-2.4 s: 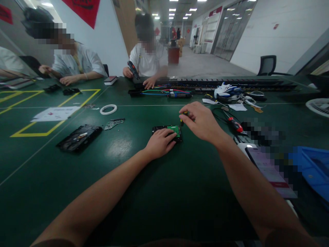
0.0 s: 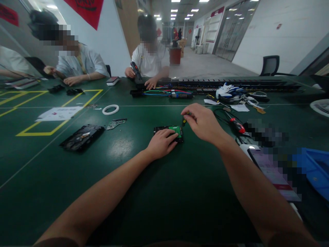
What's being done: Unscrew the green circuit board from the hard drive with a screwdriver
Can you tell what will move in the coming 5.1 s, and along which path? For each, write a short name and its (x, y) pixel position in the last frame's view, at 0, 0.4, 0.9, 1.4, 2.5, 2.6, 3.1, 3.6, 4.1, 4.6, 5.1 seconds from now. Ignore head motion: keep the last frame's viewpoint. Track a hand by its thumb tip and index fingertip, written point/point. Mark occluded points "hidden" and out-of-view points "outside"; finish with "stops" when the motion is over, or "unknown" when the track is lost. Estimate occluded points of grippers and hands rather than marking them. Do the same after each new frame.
right hand: (187, 115)/(182, 117) (183, 116)/(182, 117) (187, 117)/(183, 116) (186, 118)/(180, 114) (179, 117)/(185, 116) (177, 117)/(185, 117) (181, 109)/(179, 120) (183, 113)/(180, 115) (187, 114)/(184, 116) (187, 113)/(183, 116) (184, 114)/(181, 116)

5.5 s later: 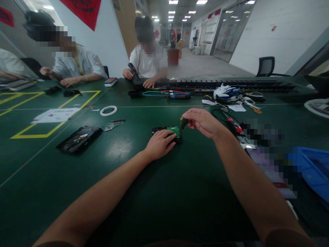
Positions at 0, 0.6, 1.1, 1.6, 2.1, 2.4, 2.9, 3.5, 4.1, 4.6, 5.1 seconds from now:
right hand: (183, 115)/(187, 118) (181, 114)/(187, 116) (181, 115)/(185, 115) (185, 115)/(180, 117) (184, 114)/(186, 115) (185, 116)/(180, 118) (180, 118)/(183, 118) (184, 117)/(180, 118) (181, 117)/(181, 118) (180, 114)/(185, 117) (183, 114)/(181, 118)

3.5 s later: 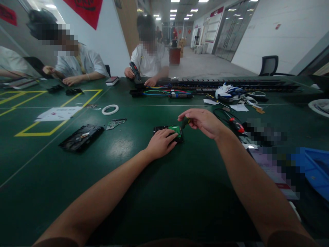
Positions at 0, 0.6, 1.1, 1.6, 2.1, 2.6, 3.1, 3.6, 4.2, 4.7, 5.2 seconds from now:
right hand: (185, 116)/(181, 118) (182, 116)/(182, 118) (181, 114)/(186, 117) (184, 113)/(182, 117) (180, 117)/(184, 118) (182, 114)/(182, 116) (182, 115)/(182, 115) (182, 115)/(180, 116) (185, 116)/(181, 117) (180, 114)/(184, 117) (179, 118)/(182, 119)

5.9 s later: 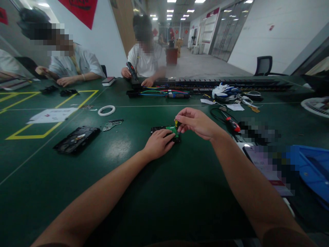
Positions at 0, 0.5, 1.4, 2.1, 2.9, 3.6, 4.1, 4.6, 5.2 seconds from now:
right hand: (175, 118)/(179, 118) (176, 117)/(177, 118) (178, 116)/(180, 116) (179, 114)/(176, 114) (181, 113)/(178, 113) (181, 113)/(176, 114) (179, 114)/(175, 114) (179, 115)/(179, 117) (176, 122)/(173, 121)

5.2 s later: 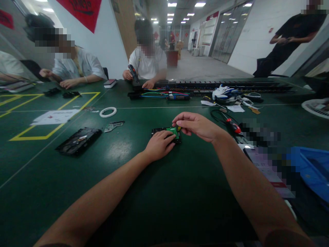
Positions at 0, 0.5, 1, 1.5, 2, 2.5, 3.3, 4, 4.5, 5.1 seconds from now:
right hand: (177, 123)/(174, 122) (177, 120)/(179, 120) (178, 117)/(179, 119) (179, 118)/(177, 119) (178, 117)/(182, 117) (181, 117)/(180, 119) (179, 118)/(175, 120) (176, 117)/(182, 117) (178, 116)/(178, 117) (181, 117)/(177, 115)

